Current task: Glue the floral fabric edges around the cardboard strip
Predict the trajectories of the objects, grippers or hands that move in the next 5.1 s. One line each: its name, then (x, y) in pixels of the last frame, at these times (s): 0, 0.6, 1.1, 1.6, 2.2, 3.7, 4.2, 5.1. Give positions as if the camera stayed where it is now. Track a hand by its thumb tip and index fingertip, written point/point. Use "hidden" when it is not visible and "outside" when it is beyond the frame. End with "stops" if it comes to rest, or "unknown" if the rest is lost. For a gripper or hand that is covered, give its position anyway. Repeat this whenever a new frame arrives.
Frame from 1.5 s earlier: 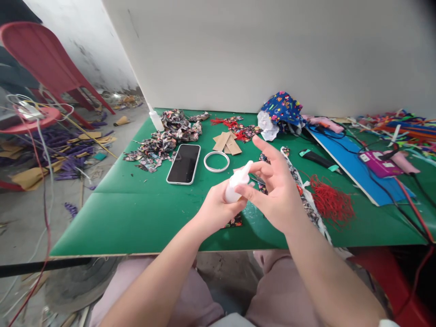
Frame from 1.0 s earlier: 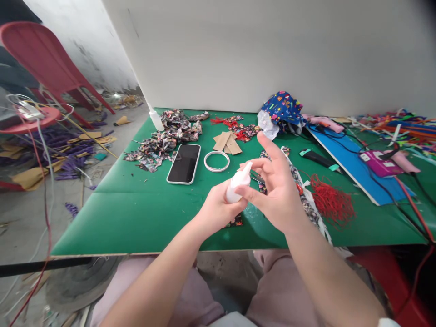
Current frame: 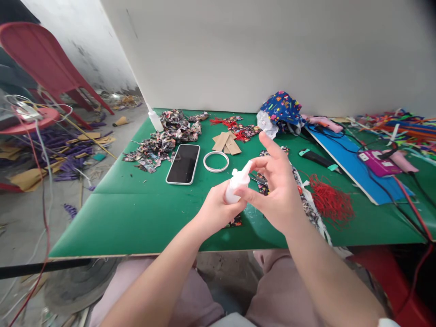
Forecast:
white glue nozzle cap: (241, 177) (242, 176) (241, 177) (242, 175) (244, 176) (255, 168) stops
right hand: (237, 187)/(260, 133) (244, 186)/(262, 133) (244, 187)/(263, 132) (240, 187)/(259, 134) (238, 188)/(257, 137) (256, 166)/(263, 135) unknown

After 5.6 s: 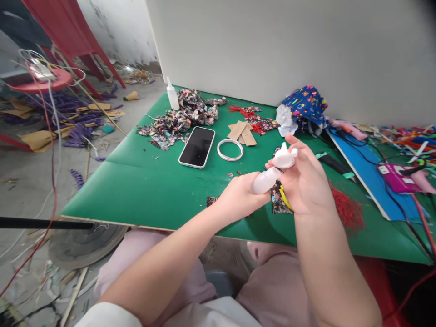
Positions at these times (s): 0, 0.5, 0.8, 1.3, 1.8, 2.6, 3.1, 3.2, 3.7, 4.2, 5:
small white glue bottle: (266, 181) (268, 180) (268, 180) (265, 178) (260, 177) (257, 176) (259, 173) (258, 171) (255, 173) stops
white glue nozzle cap: (284, 157) (286, 156) (285, 155) (281, 155) (275, 157) (269, 160) (270, 162) (268, 161) (262, 167) stops
left hand: (268, 195)/(263, 192) (273, 195)/(268, 192) (273, 195)/(268, 193) (269, 195)/(266, 191) (267, 191)/(263, 189) (265, 187)/(261, 186) unknown
right hand: (290, 147)/(290, 138) (293, 143)/(287, 140) (292, 143)/(286, 141) (289, 145)/(290, 136) (280, 159)/(309, 121) (270, 165)/(296, 126) (272, 168)/(287, 131) (268, 170)/(282, 133) (261, 170)/(277, 138) (257, 175)/(267, 145) (258, 174)/(272, 142)

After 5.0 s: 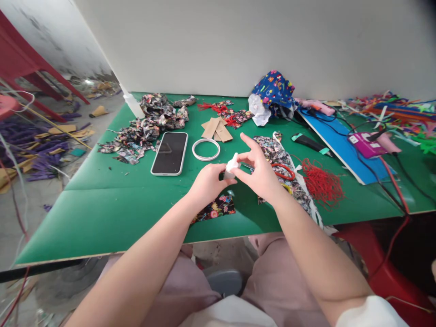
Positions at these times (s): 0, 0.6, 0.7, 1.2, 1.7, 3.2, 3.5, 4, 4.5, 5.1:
small white glue bottle: (230, 170) (230, 170) (230, 170) (230, 170) (230, 170) (232, 171) (238, 176) (245, 177) stops
white glue nozzle cap: (233, 163) (232, 164) (232, 163) (233, 164) (233, 163) (238, 161) (253, 156) (266, 149) (275, 145) (271, 148)
left hand: (235, 179)/(233, 177) (236, 180)/(232, 176) (236, 180)/(232, 177) (237, 180)/(232, 177) (235, 181)/(232, 177) (239, 179)/(234, 176) (251, 182)/(248, 174) (256, 186)/(252, 180) (264, 188)/(260, 178) (264, 184)/(261, 176)
right hand: (233, 169)/(240, 134) (233, 168)/(233, 144) (232, 169)/(232, 144) (233, 169)/(235, 143) (233, 168)/(236, 144) (234, 168)/(239, 153) (250, 165)/(265, 128) (266, 155)/(290, 105) (282, 142)/(284, 111) (273, 150)/(289, 106)

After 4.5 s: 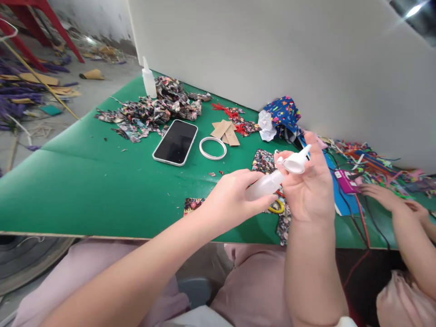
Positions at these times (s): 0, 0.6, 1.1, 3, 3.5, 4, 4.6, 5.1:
small white glue bottle: (264, 185) (263, 183) (260, 182) (242, 159) (242, 159) (244, 158) (244, 158) (253, 159)
white glue nozzle cap: (296, 162) (292, 163) (286, 165) (246, 151) (246, 151) (246, 149) (249, 151) (251, 150)
left hand: (276, 199)/(270, 189) (277, 196)/(271, 187) (274, 194)/(267, 187) (235, 166)/(232, 144) unknown
right hand: (307, 161)/(309, 135) (297, 166)/(314, 132) (285, 171)/(336, 127) (271, 166)/(291, 139) (254, 159)/(268, 137) (240, 156)/(252, 131) (243, 155)/(255, 129) (268, 161)/(266, 152)

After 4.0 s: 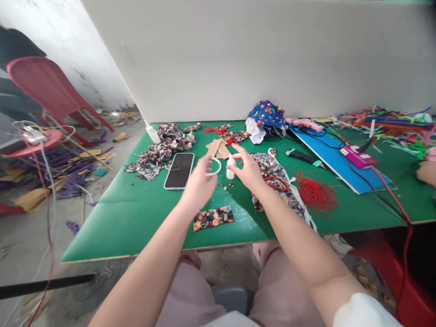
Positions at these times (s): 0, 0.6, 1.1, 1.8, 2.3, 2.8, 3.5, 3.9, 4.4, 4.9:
floral fabric-covered cardboard strip: (213, 218) (213, 218) (213, 218) (225, 217) (228, 213) (223, 195) (223, 211) (221, 209) (223, 205) (227, 201)
right hand: (229, 167)/(231, 145) (231, 166)/(232, 143) (250, 165)/(247, 158) (253, 171)/(249, 168) (250, 172)/(247, 170) (243, 175)/(238, 175) (231, 190)/(225, 183) (227, 193)/(224, 175) stops

